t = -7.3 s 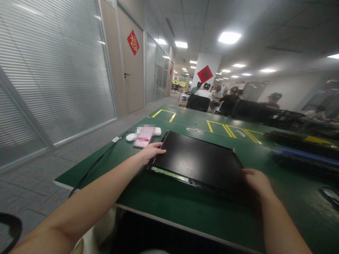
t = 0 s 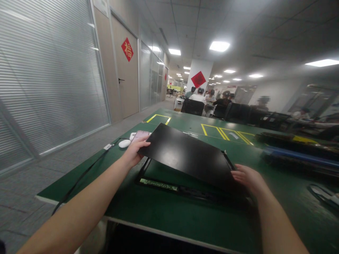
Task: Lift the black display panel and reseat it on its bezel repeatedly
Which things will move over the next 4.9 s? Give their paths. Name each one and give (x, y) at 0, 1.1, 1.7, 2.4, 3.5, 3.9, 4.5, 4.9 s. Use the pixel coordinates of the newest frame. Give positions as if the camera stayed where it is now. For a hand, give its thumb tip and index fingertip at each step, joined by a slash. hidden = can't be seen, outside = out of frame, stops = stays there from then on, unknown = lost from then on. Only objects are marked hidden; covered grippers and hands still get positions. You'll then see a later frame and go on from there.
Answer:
black display panel: (188, 154) (192, 161) (190, 162) (191, 162) (190, 162) (191, 162) (191, 166) (190, 166)
left hand: (151, 145)/(155, 136) (157, 160)/(155, 150) (157, 161)/(155, 151) (157, 161)/(156, 151) (156, 154)/(155, 149) (154, 155)/(155, 154) (150, 157)/(155, 158) (148, 158)/(155, 159)
right hand: (236, 168)/(235, 165) (240, 169)/(238, 168) (239, 172)/(235, 170) (238, 172)/(235, 172) stops

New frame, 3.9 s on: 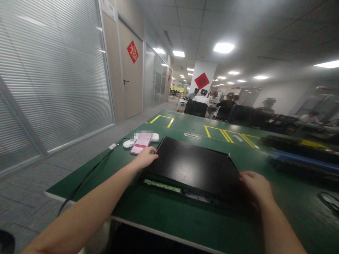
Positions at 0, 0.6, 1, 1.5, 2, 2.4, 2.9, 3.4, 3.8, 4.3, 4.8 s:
left hand: (157, 156)/(158, 155) (154, 157)/(158, 159) (151, 159)/(158, 159) (153, 159)/(157, 162) (153, 160)/(157, 161) (152, 159)/(157, 160) (153, 158)/(158, 161) (151, 158)/(157, 159) (149, 158)/(157, 157) (152, 159)/(159, 158) (160, 171)/(165, 159)

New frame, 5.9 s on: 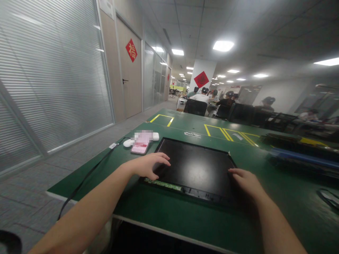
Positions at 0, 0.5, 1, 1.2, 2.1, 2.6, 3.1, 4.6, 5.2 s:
left hand: (156, 178)/(171, 168) (152, 177)/(169, 164) (147, 177)/(168, 163) (147, 176)/(167, 164) (157, 168)/(161, 154) (153, 158)/(161, 154) (156, 156)/(162, 148) (165, 157)/(165, 148) (164, 158)/(165, 152)

